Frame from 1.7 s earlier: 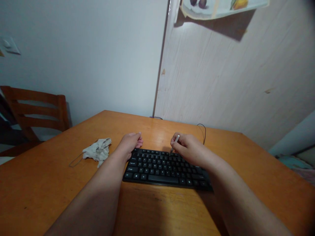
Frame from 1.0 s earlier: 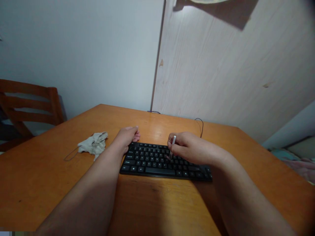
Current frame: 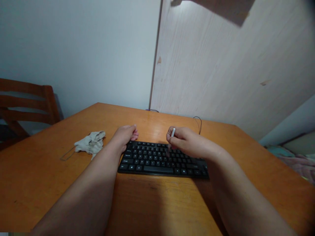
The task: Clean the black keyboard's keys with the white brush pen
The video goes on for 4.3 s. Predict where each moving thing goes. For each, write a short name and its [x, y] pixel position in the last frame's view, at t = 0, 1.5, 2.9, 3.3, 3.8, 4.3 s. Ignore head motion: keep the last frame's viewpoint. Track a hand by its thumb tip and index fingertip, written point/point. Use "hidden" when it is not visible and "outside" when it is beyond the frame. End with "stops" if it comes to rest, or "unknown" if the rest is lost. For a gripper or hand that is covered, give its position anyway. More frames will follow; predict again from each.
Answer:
white brush pen: [171, 141] [184, 147] [191, 161] [185, 155] [191, 142] [189, 146]
right hand: [168, 139]/[172, 146] [184, 145]/[183, 150] [189, 154]/[190, 161] [184, 152]/[183, 159] [191, 140]/[189, 145] [188, 144]/[187, 150]

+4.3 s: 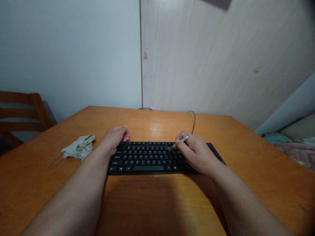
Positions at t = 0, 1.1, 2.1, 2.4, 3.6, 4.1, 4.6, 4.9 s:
white brush pen: [178, 143] [182, 141] [184, 153] [185, 150] [189, 136] [184, 142] [188, 146] [186, 148]
left hand: [128, 128]/[128, 133] [129, 128]/[128, 133] [129, 128]/[128, 133] [129, 128]/[128, 133] [167, 181]/[162, 138] [166, 179]/[163, 138] stops
right hand: [177, 140]/[177, 147] [181, 137]/[181, 143] [181, 147]/[183, 155] [184, 142]/[185, 150] [187, 133]/[187, 137] [184, 139]/[184, 145] [186, 139]/[188, 148] [183, 142]/[184, 150]

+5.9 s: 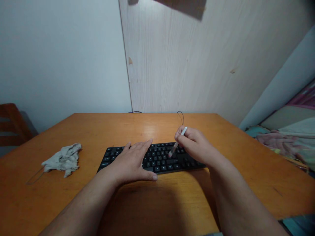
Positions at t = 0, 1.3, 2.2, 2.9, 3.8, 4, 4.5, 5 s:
white brush pen: [178, 142] [176, 137] [185, 131] [185, 141] [192, 153] [191, 153] [189, 141] [192, 150]
right hand: [176, 135]/[177, 142] [174, 133]/[175, 139] [182, 128]/[185, 133] [183, 141]/[183, 145] [187, 150]/[190, 157] [187, 148]/[189, 154] [186, 141]/[185, 146] [188, 145]/[190, 153]

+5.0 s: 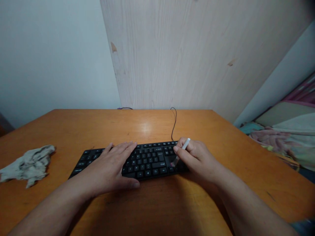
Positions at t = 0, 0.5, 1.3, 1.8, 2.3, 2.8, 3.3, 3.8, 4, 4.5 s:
white brush pen: [181, 153] [180, 154] [178, 140] [182, 139] [183, 145] [186, 156] [186, 139] [188, 142] [189, 149] [189, 142]
right hand: [176, 148]/[178, 157] [175, 146]/[179, 157] [175, 140]/[173, 143] [178, 138]/[177, 143] [179, 142]/[181, 150] [179, 149]/[185, 159] [182, 136]/[182, 145] [184, 138]/[184, 146] [185, 142]/[189, 152] [186, 137]/[188, 147]

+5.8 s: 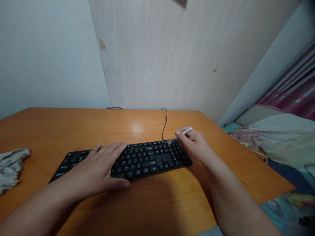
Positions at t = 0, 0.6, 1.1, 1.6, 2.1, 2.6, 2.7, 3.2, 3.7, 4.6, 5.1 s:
white brush pen: [180, 136] [180, 150] [184, 134] [186, 145] [185, 142] [187, 136] [188, 137] [189, 147] [186, 133] [188, 135] [180, 137]
right hand: [176, 132]/[178, 141] [174, 144]/[179, 155] [180, 131]/[182, 138] [183, 140]/[186, 148] [181, 137]/[184, 145] [183, 133]/[185, 141] [184, 134]/[187, 142] [185, 141]/[190, 150] [184, 131]/[185, 138] [185, 131]/[188, 139] [178, 133]/[181, 142]

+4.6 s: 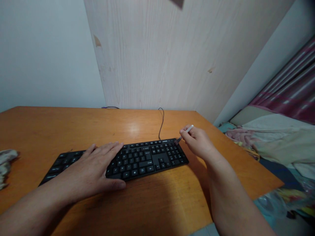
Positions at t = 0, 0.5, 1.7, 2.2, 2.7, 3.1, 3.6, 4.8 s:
white brush pen: [185, 134] [176, 136] [179, 138] [190, 134] [176, 140] [182, 139] [181, 140] [192, 139]
right hand: [181, 131]/[184, 139] [175, 133]/[177, 142] [178, 134]/[180, 138] [189, 132]/[189, 135] [175, 136]/[177, 140] [181, 135]/[182, 140] [180, 135]/[181, 139] [191, 134]/[192, 139]

